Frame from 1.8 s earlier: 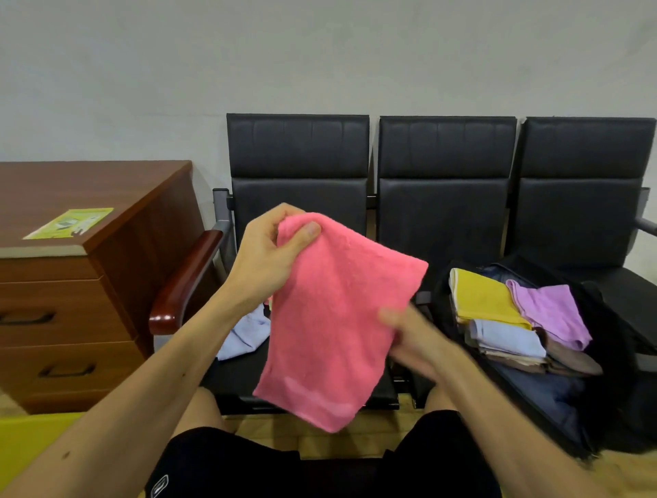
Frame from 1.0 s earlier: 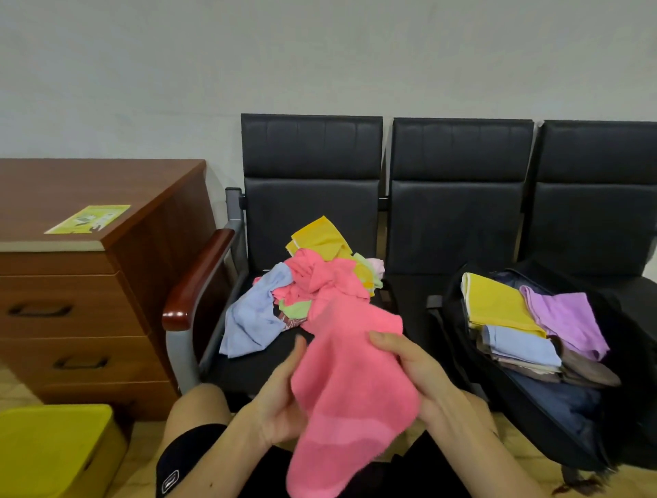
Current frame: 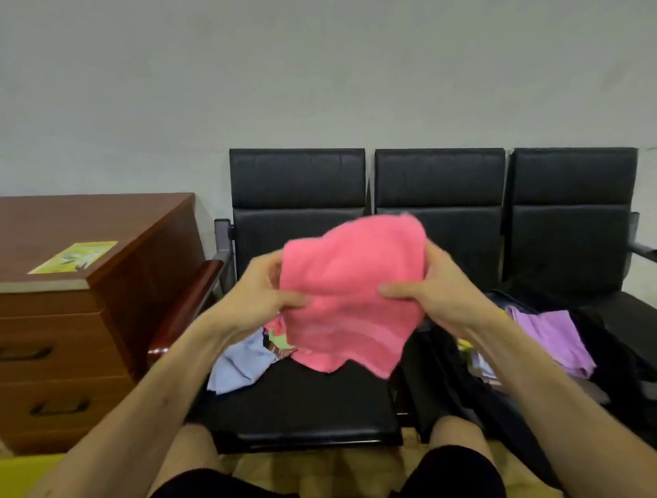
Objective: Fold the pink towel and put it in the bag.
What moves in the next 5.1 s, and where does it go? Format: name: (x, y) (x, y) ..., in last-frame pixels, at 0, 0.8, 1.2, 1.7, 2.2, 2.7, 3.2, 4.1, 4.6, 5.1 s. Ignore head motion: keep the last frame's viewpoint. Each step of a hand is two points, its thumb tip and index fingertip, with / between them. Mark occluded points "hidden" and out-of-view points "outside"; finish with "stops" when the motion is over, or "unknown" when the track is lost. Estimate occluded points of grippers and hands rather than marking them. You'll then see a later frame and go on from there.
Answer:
pink towel: (354, 291) (368, 289) (391, 317) (427, 380) (507, 399) (492, 323) (486, 324) stops
pink towel: (318, 359) (318, 359) (318, 359) (318, 359) (318, 359) (318, 359) (318, 359) (326, 300) (326, 199) (341, 234)
left hand: (307, 310)/(319, 264) (297, 228)/(311, 226) (335, 270)/(353, 268) (382, 316)/(398, 338) (480, 377)/(480, 363) (473, 316)/(469, 308) (449, 300)/(444, 294) (321, 365)/(322, 368) (317, 214)/(320, 215) (313, 105)/(318, 110)
right hand: (377, 296)/(382, 246) (414, 220)/(414, 206) (430, 281)/(433, 306) (442, 383)/(438, 373) (527, 377)/(524, 371) (508, 311)/(511, 304) (502, 307)/(506, 297) (341, 363)/(338, 366) (340, 226)/(337, 227) (318, 196)/(346, 161)

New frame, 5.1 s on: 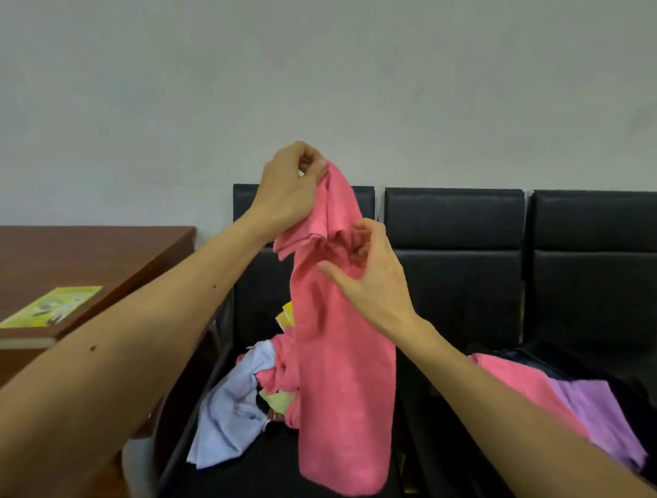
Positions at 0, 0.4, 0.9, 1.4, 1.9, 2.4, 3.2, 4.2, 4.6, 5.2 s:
pink towel: (342, 349) (341, 387) (306, 376) (342, 338) (399, 359) (315, 391) outside outside outside (288, 444)
left hand: (317, 160)/(322, 165) (329, 161)/(335, 172) (297, 181)/(311, 192) (333, 169)/(334, 216) (372, 138)/(397, 165) (198, 186)/(228, 208) (161, 431)/(184, 432) (331, 466)/(339, 435) (306, 436)/(325, 425) (285, 368)/(301, 369)
right hand: (318, 265)/(353, 223) (269, 287)/(295, 227) (299, 266)/(296, 253) (349, 121)/(346, 149) (316, 145)/(362, 118) (446, 325)/(442, 328) (418, 430)/(402, 444) (342, 435)/(314, 461) (351, 420)/(328, 429) (349, 436)/(346, 426)

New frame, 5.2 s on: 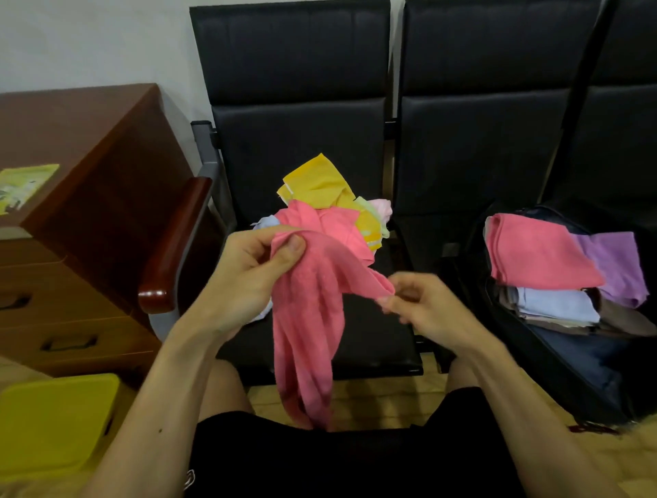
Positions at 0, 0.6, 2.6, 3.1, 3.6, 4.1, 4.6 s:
pink towel: (311, 313) (350, 288) (380, 337) (329, 343) (359, 325) (360, 254) (358, 244)
left hand: (300, 240)/(320, 240) (280, 225)/(286, 250) (362, 344)/(371, 348) (336, 285)/(327, 278) (326, 275)/(325, 254) (319, 187)/(286, 158) (299, 149)/(308, 156)
right hand: (374, 302)/(370, 293) (385, 205)/(370, 211) (429, 238)/(389, 242) (362, 314)/(348, 314) (388, 275)/(384, 273) (395, 184)/(400, 160) (411, 166)/(417, 138)

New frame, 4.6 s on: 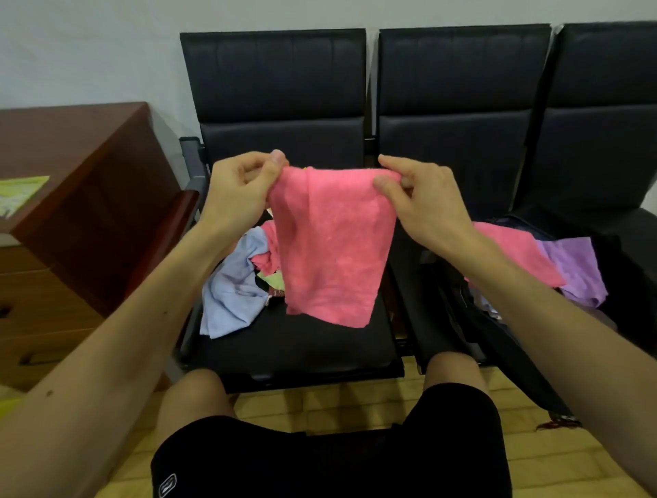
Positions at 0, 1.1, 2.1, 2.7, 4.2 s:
pink towel: (334, 244) (347, 276) (336, 360) (339, 355) (346, 290)
left hand: (278, 159)/(287, 166) (299, 216)/(304, 213) (291, 245)/(303, 246) (293, 301)/(333, 328) (311, 259)/(307, 248)
right hand: (377, 174)/(383, 150) (390, 233)/(403, 228) (377, 318)/(336, 317) (374, 336)/(343, 315) (394, 267)/(397, 257)

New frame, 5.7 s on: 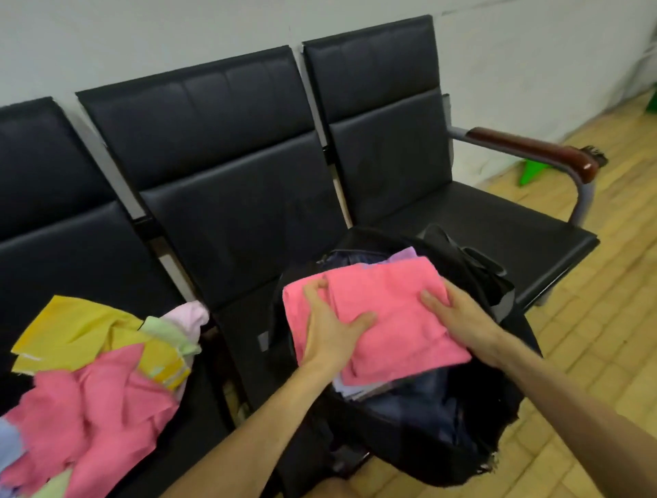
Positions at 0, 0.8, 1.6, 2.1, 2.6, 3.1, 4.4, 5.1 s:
pink towel: (395, 318) (402, 285) hidden hidden (406, 281) stops
pink towel with label: (108, 421) (108, 421) (90, 415) (90, 409) outside outside outside outside
left hand: (377, 318)/(331, 282) (365, 288)/(366, 274) (76, 449)/(72, 442) (113, 429)/(109, 418) outside unknown
right hand: (419, 294)/(413, 284) (422, 276)/(435, 255) (98, 433)/(102, 413) (114, 430)/(114, 418) outside outside outside outside

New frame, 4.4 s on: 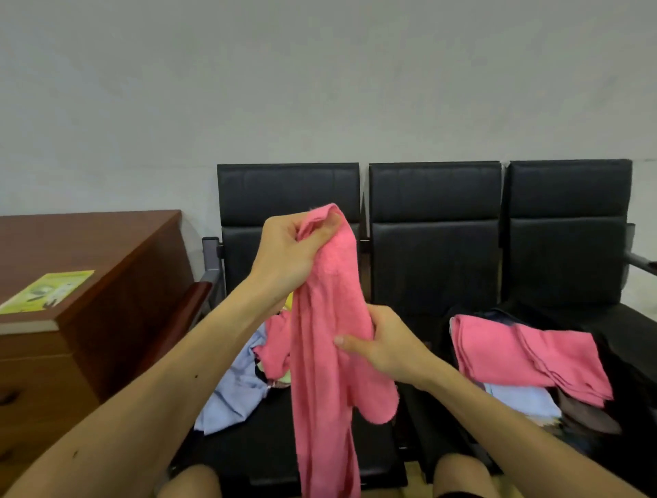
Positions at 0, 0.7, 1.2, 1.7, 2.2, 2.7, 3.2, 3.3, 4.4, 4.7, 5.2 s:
pink towel with label: (331, 344) (335, 375) (310, 427) (310, 415) (310, 408) (312, 406) (313, 412) (315, 406) (328, 390) (322, 396) (324, 411)
left hand: (336, 213)/(328, 252) (232, 315)/(244, 322) (238, 388)/(241, 398) (262, 379)/(269, 392) (309, 375)/(325, 392) (327, 406)/(335, 384) (313, 360)/(334, 371) (312, 355)/(333, 363) (297, 345)/(315, 347) (310, 339)/(328, 346) (266, 347)/(278, 346)
right hand: (332, 339)/(334, 320) (379, 307)/(398, 303) (379, 404)/(377, 400) (360, 378)/(376, 396) (316, 380)/(311, 409) (322, 378)/(313, 397) (335, 390)/(328, 378) (342, 398)/(320, 401) (367, 360)/(360, 360) (344, 415)/(345, 405) (352, 389)/(335, 402)

